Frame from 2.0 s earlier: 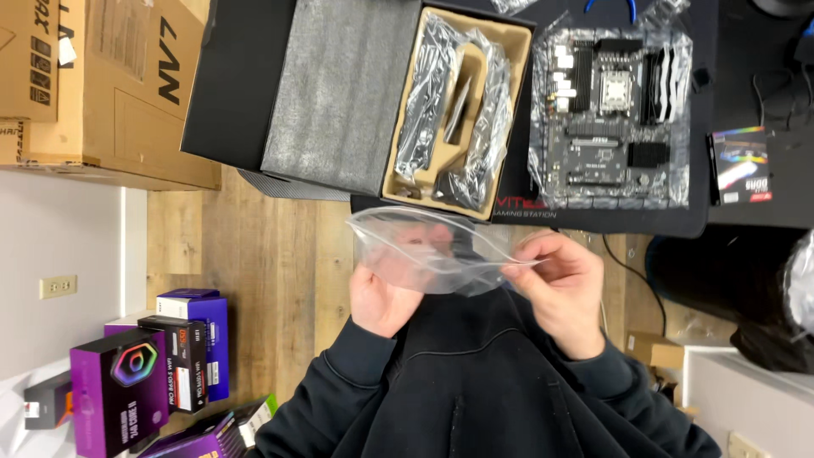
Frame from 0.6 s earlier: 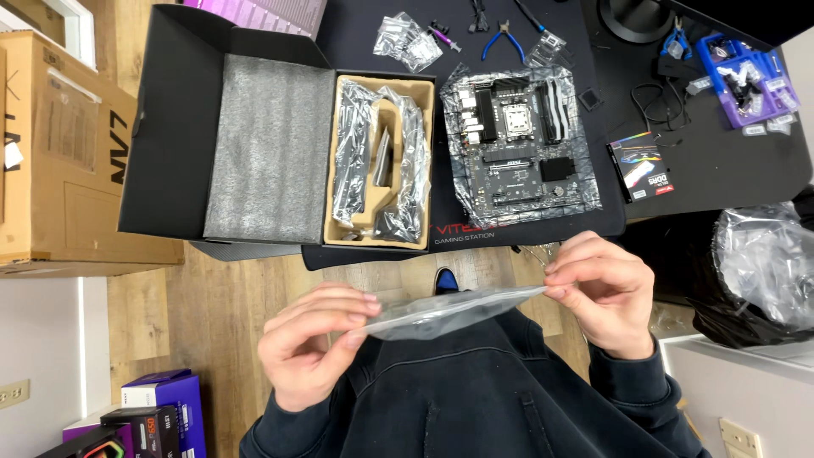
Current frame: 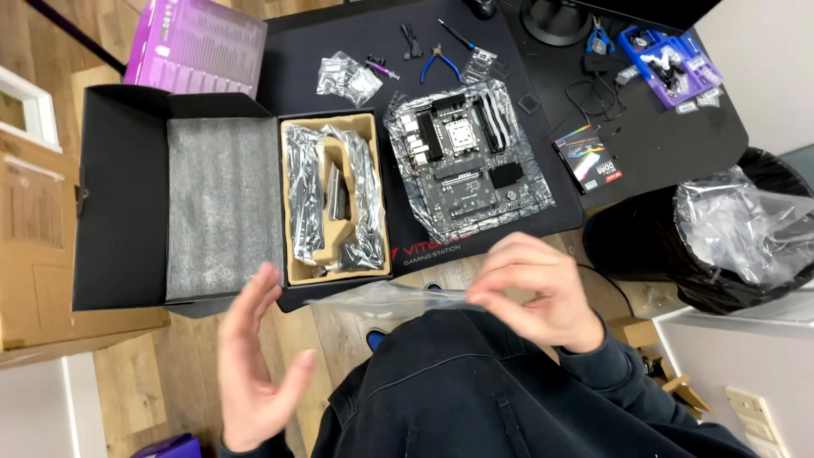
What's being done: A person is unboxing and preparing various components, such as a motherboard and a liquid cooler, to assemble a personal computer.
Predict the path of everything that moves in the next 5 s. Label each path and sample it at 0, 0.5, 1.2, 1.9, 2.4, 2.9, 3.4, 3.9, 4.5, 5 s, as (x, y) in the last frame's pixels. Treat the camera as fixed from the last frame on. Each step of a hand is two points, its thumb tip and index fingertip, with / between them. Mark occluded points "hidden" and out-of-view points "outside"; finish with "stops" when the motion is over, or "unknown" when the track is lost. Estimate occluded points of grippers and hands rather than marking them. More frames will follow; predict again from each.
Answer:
small clear zip bag: (392, 300) (434, 301) (438, 313) (382, 304) (328, 188) (345, 175) (339, 182) (343, 188) (335, 191) (330, 186)
left hand: (322, 350)/(280, 288) (433, 312)/(427, 314) (403, 333)/(400, 347) (388, 354)/(344, 280) (328, 198)/(327, 192) (348, 197)/(337, 193) (354, 199)/(347, 189) (350, 200)/(347, 191) (351, 219)/(354, 215) (356, 226)/(350, 220)
right hand: (471, 296)/(469, 295) (441, 311)/(439, 310) (486, 293)/(488, 288) (451, 271)/(448, 267) (458, 203)/(448, 206) (453, 241)/(448, 239) (455, 244)/(451, 240) (463, 259)/(459, 254) (489, 285)/(484, 279) (493, 288)/(488, 282)

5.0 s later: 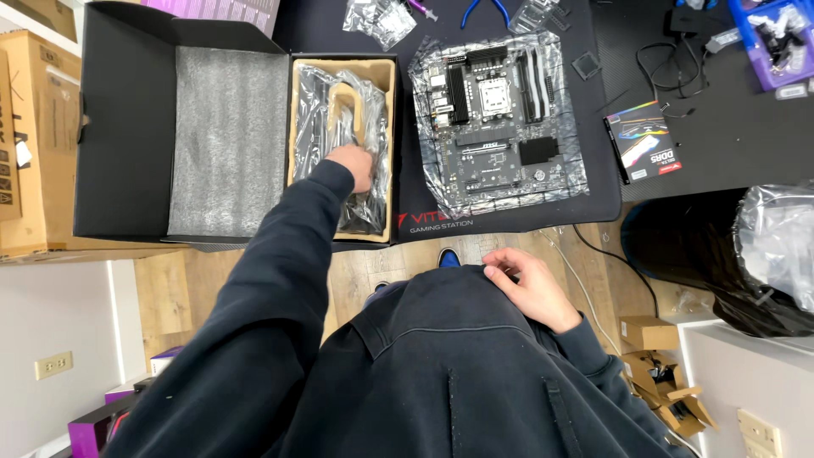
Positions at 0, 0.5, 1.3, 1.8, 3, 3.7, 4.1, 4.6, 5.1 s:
small clear zip bag: (343, 130) (342, 135) (313, 178) stops
black cooler box with hinged lid and cardboard tray: (267, 146) (267, 146) (267, 146) (271, 153) (263, 158) (249, 195) (235, 192) (224, 188) (224, 188)
cooler pump block with copper plate and hoses: (364, 214) (364, 214) (364, 214) (364, 214) (364, 214) (364, 214) (364, 214) (345, 252) (350, 221)
long clear plastic sleeve: (378, 163) (378, 163) (378, 163) (378, 163) (378, 163) (378, 163) (378, 163) (361, 181) (357, 181)
left hand: (366, 177)/(361, 169) (357, 183)/(353, 181) (215, 250)/(227, 261) (257, 231)/(186, 217) (196, 216)/(151, 194) (200, 304)/(217, 301) (189, 309)/(184, 321) (308, 260)/(311, 245) (298, 252)/(305, 244)
right hand: (488, 269)/(485, 261) (486, 262)/(482, 255) (449, 232)/(447, 214) (367, 236)/(382, 219) (405, 253)/(404, 245) (376, 236)/(382, 212) (372, 227)/(361, 198) (334, 238)/(342, 236) (343, 181)/(337, 164)

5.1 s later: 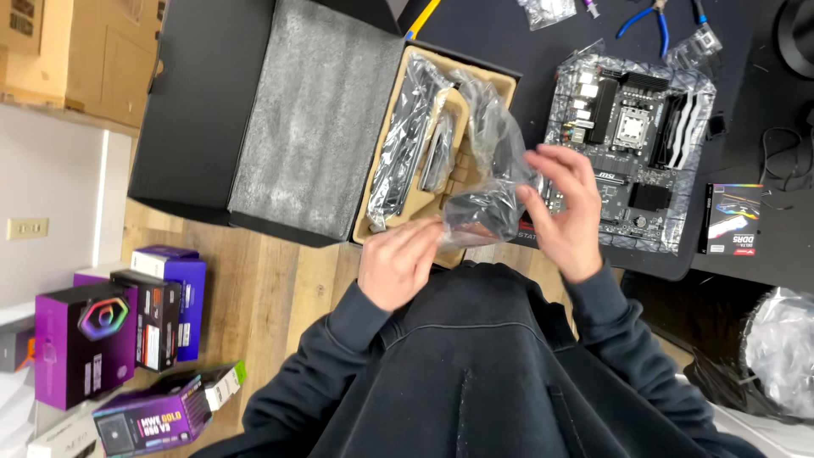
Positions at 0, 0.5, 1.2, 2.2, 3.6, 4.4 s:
long clear plastic sleeve: (490, 172) (495, 172) (500, 181) (493, 185) (455, 223) (454, 237)
left hand: (438, 238)/(445, 231) (467, 240)/(474, 232) (455, 244)/(462, 239) (442, 259)/(444, 240) (455, 316)/(464, 299) (453, 367)/(460, 344)
right hand: (524, 185)/(524, 165) (518, 232)/(520, 215) (537, 233)/(535, 233) (513, 233)/(512, 257) (483, 239)/(474, 266) (513, 237)/(501, 256)

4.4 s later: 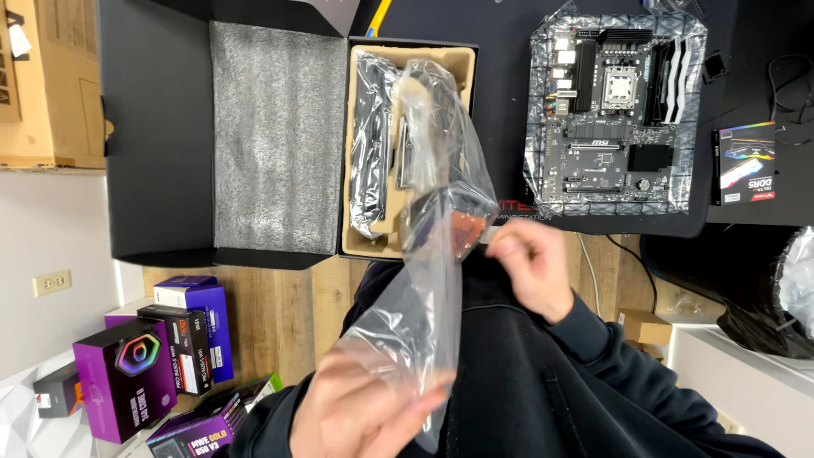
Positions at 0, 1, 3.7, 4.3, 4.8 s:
long clear plastic sleeve: (432, 248) (441, 261) (432, 307) (426, 320) (415, 331)
left hand: (440, 393)/(442, 371) (449, 392)/(461, 372) unknown
right hand: (496, 236)/(488, 256) (476, 258)/(489, 276) (470, 246)/(465, 246) (485, 234)/(487, 235) (479, 249)/(477, 231)

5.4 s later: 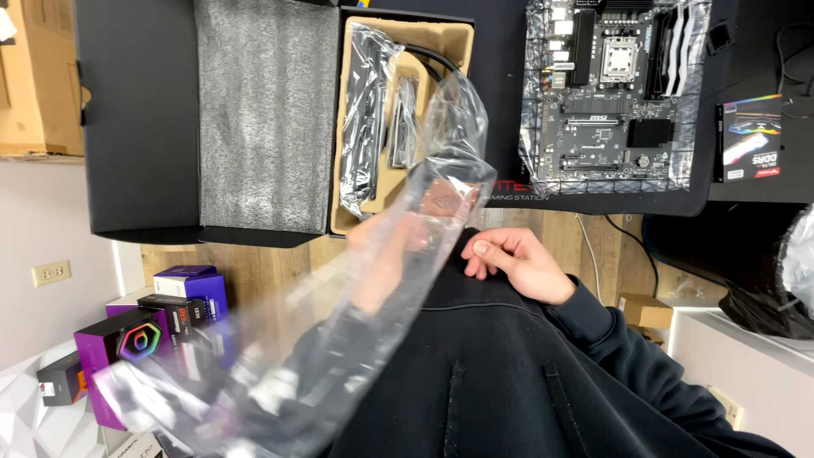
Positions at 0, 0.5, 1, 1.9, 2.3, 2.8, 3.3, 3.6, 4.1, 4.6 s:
cooler pump block with copper plate and hoses: (450, 192) (464, 191) (478, 193) (465, 193) (463, 192) (459, 199) (469, 208) (464, 202) (455, 217) (461, 230)
long clear plastic sleeve: (350, 305) (360, 296) (395, 284) (321, 261) (320, 252) (305, 248) (450, 294) (405, 297) (508, 299) (403, 269)
left hand: (417, 221)/(426, 237) (429, 224)/(435, 236) (439, 218)/(444, 223) (424, 211)/(430, 219) (420, 209)/(429, 215) (416, 208)/(426, 227) (431, 234)/(432, 230) (406, 252)/(403, 264) (425, 248)/(432, 234) (428, 258)/(429, 237)
right hand: (473, 241)/(463, 258) (482, 224)/(483, 242) (481, 225)/(486, 239) (483, 223)/(474, 245) (485, 226)/(477, 251) (470, 235)/(467, 260) (481, 240)/(480, 254) (482, 249)/(482, 263) (490, 203)/(481, 187) (487, 226)/(479, 217)

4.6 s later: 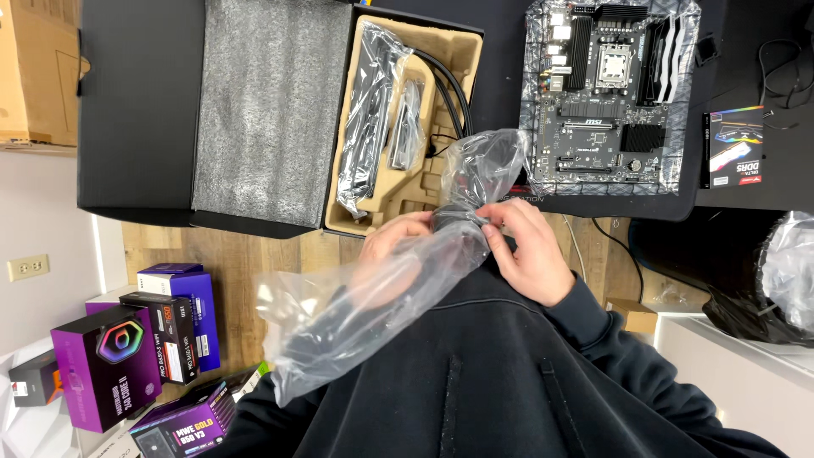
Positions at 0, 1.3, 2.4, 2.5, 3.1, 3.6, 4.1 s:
long clear plastic sleeve: (401, 267) (374, 245) (380, 256) (383, 257) (379, 247) stops
left hand: (426, 256)/(427, 237) (434, 240)/(426, 191) (463, 240)/(438, 197) (464, 239)/(438, 197) (464, 237)/(436, 194) (452, 239)/(432, 202) (466, 235)/(451, 194)
right hand: (485, 226)/(477, 217) (463, 234)/(464, 229) (501, 214)/(500, 217) (507, 213)/(505, 216) (486, 215)/(489, 211) (497, 222)/(503, 235) (484, 239)/(497, 255)

